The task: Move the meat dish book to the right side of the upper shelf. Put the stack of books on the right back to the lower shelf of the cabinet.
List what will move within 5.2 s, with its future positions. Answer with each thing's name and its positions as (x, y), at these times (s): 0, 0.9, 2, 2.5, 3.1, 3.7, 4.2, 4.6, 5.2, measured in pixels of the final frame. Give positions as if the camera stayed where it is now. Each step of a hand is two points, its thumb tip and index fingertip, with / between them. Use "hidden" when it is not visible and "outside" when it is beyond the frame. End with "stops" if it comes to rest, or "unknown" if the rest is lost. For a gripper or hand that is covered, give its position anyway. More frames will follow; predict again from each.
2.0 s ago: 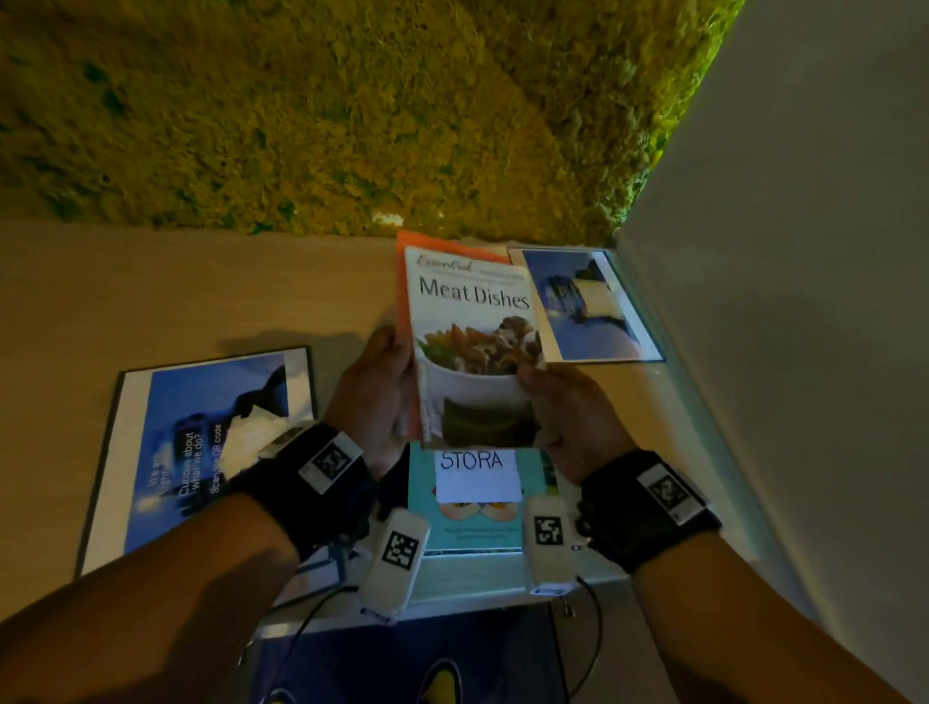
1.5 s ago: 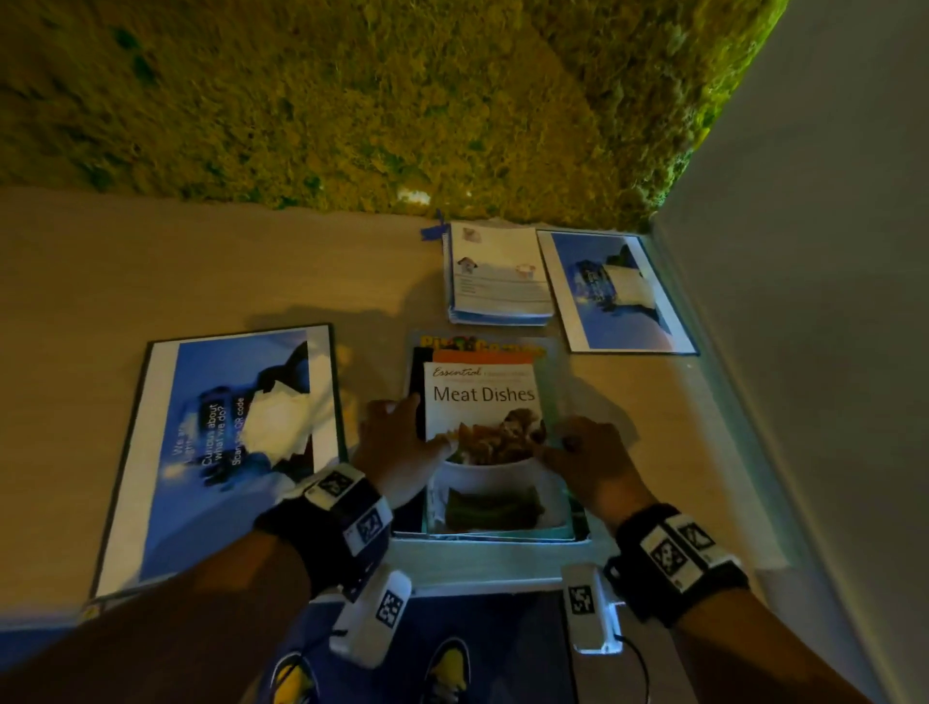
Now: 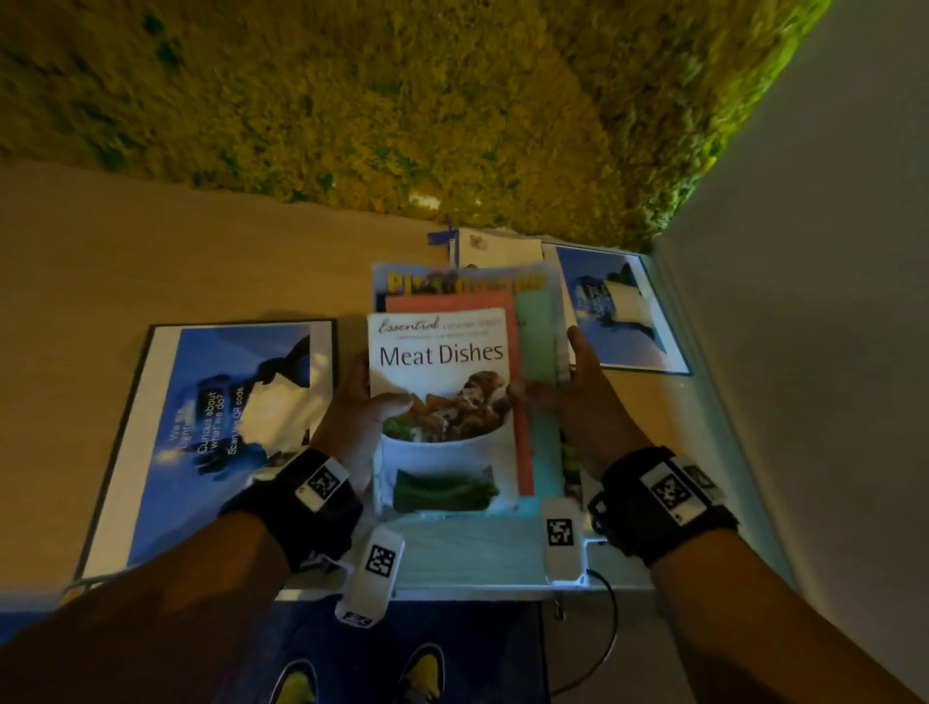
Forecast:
Meat Dishes cookbook: (443, 409) (453, 405) (432, 441) outside outside (400, 513) (399, 517) (394, 520) (392, 526)
stack of teal book and magazines: (473, 389) (503, 367) (480, 416) outside outside (416, 532) (410, 536) (406, 542) (403, 551)
left hand: (412, 402)/(402, 347) (417, 425)/(420, 379) (409, 465)/(414, 407) outside outside (397, 531)/(372, 492) (391, 550)/(383, 505) (405, 590)/(398, 520) (391, 594)/(398, 522)
right hand: (515, 387)/(535, 332) (527, 447)/(536, 418) (532, 457)/(530, 435) outside outside (429, 530)/(444, 496) (430, 519)/(442, 496) (440, 515)/(453, 490) (431, 541)/(426, 511)

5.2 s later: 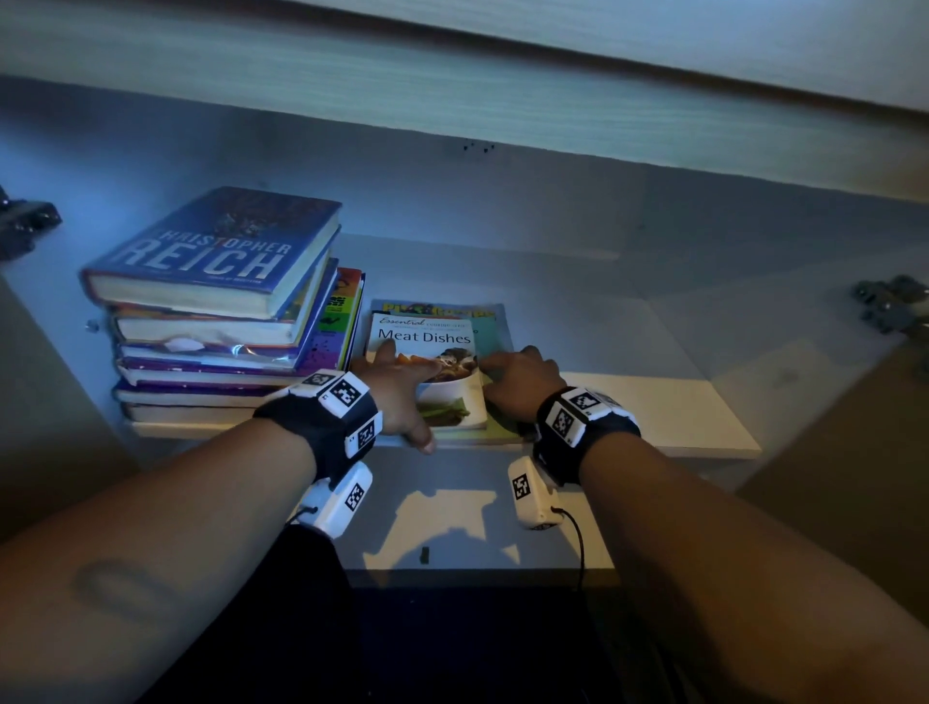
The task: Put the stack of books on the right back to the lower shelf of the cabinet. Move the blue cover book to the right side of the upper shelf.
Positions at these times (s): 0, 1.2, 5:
right hand: (487, 392)/(474, 367) (465, 417)/(464, 378) outside

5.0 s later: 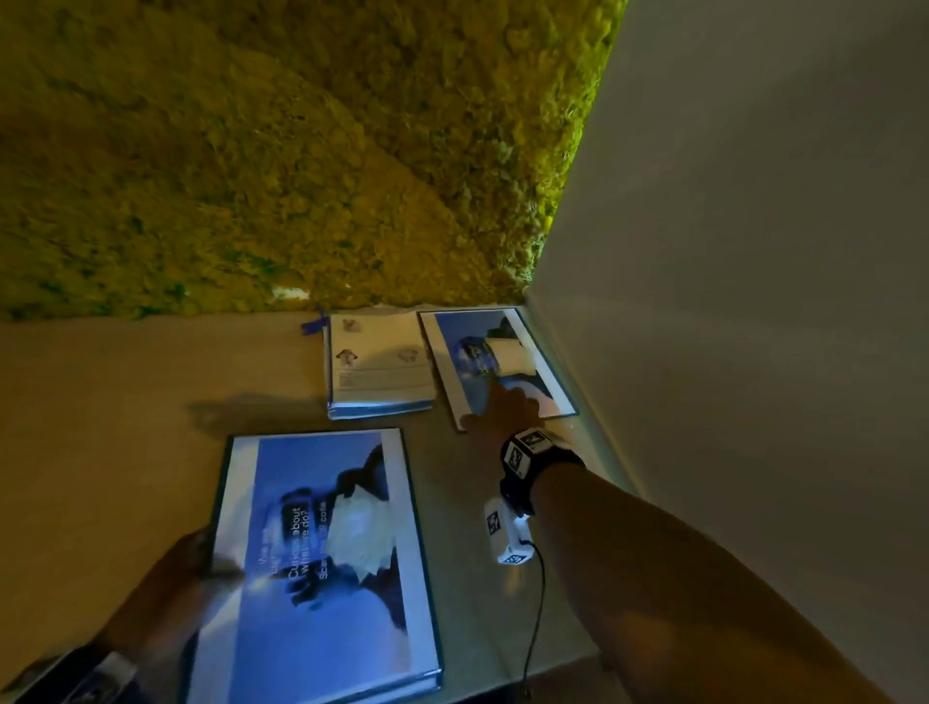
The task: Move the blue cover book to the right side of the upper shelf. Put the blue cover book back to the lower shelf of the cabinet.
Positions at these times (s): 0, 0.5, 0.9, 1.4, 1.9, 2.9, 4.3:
blue cover book: (495, 363) (495, 377) (496, 388) (503, 409) (507, 421) (354, 531) (306, 625)
pair of blue cover books: hidden hidden hidden (309, 570) (309, 570) (309, 570) (354, 522)

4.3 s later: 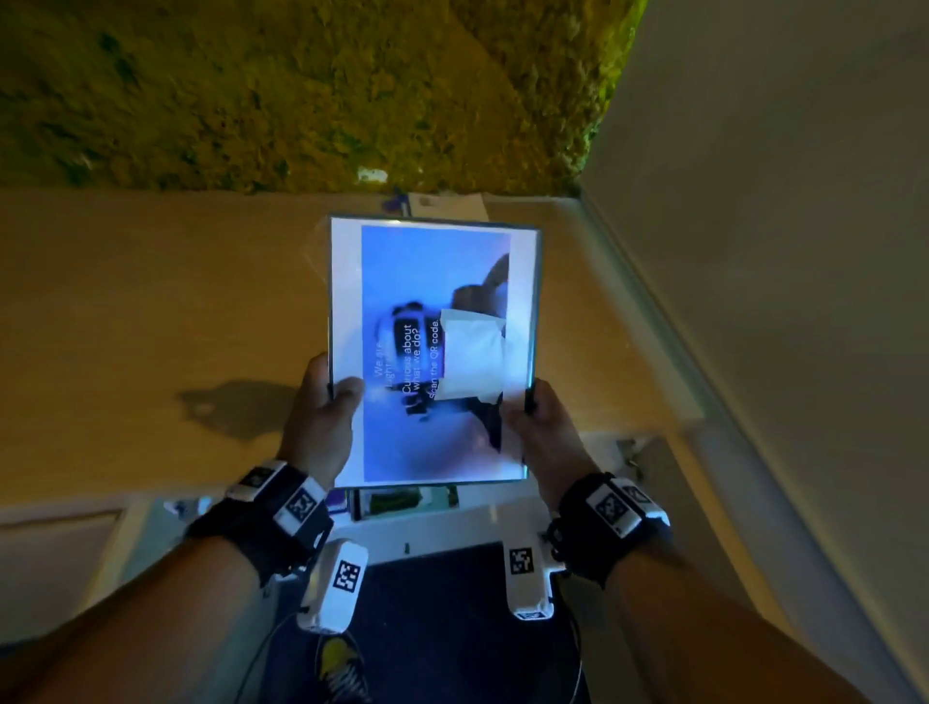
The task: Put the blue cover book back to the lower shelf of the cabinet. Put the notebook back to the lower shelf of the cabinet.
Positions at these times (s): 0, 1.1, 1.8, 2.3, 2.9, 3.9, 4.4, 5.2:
blue cover book: (433, 351) (517, 476) (519, 445) (521, 439) (520, 396) (512, 392) stops
pair of blue cover books: (433, 360) (510, 456) (509, 429) (511, 427) (513, 389) stops
left hand: (360, 372)/(336, 350) (493, 536)/(490, 491) (509, 492)/(498, 455) (513, 481)/(501, 447) (501, 416)/(489, 399) (504, 431)/(490, 404) (538, 549)/(543, 531) (443, 262)/(431, 265)
right hand: (501, 404)/(505, 397) (548, 480)/(549, 479) (534, 456)/(547, 441) (532, 451)/(540, 433) (517, 470)/(525, 445) (513, 467)/(523, 443) unknown

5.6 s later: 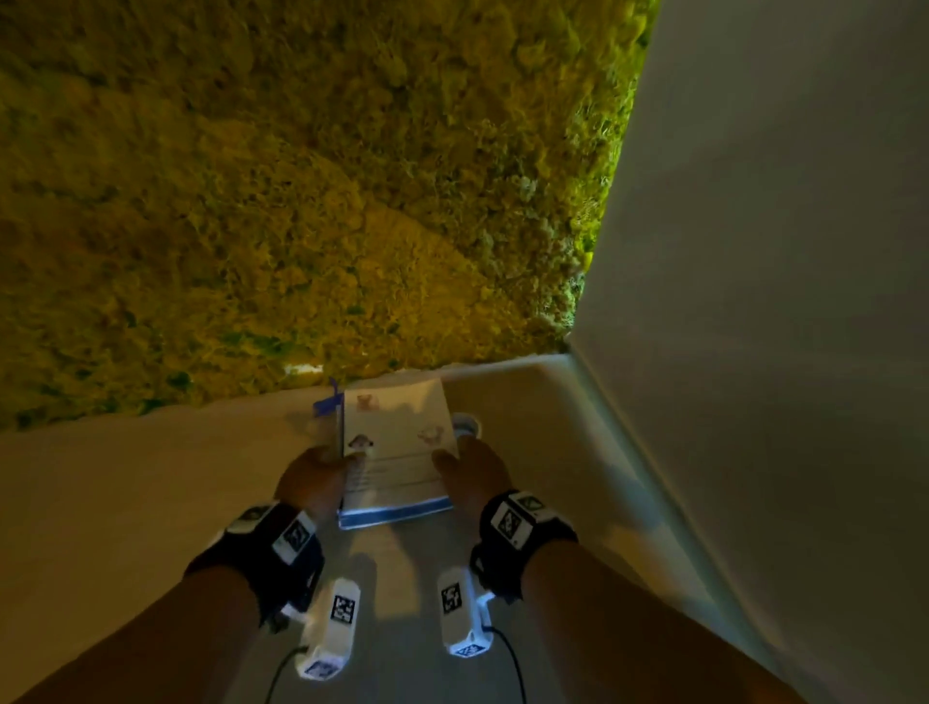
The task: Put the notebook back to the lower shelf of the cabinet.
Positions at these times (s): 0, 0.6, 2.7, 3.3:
white notebooks with blue ribbon: (395, 447) (390, 565) outside outside
left hand: (365, 449)/(353, 475) (316, 648)/(309, 562) outside outside
right hand: (439, 451)/(450, 445) (423, 607)/(429, 575) outside outside

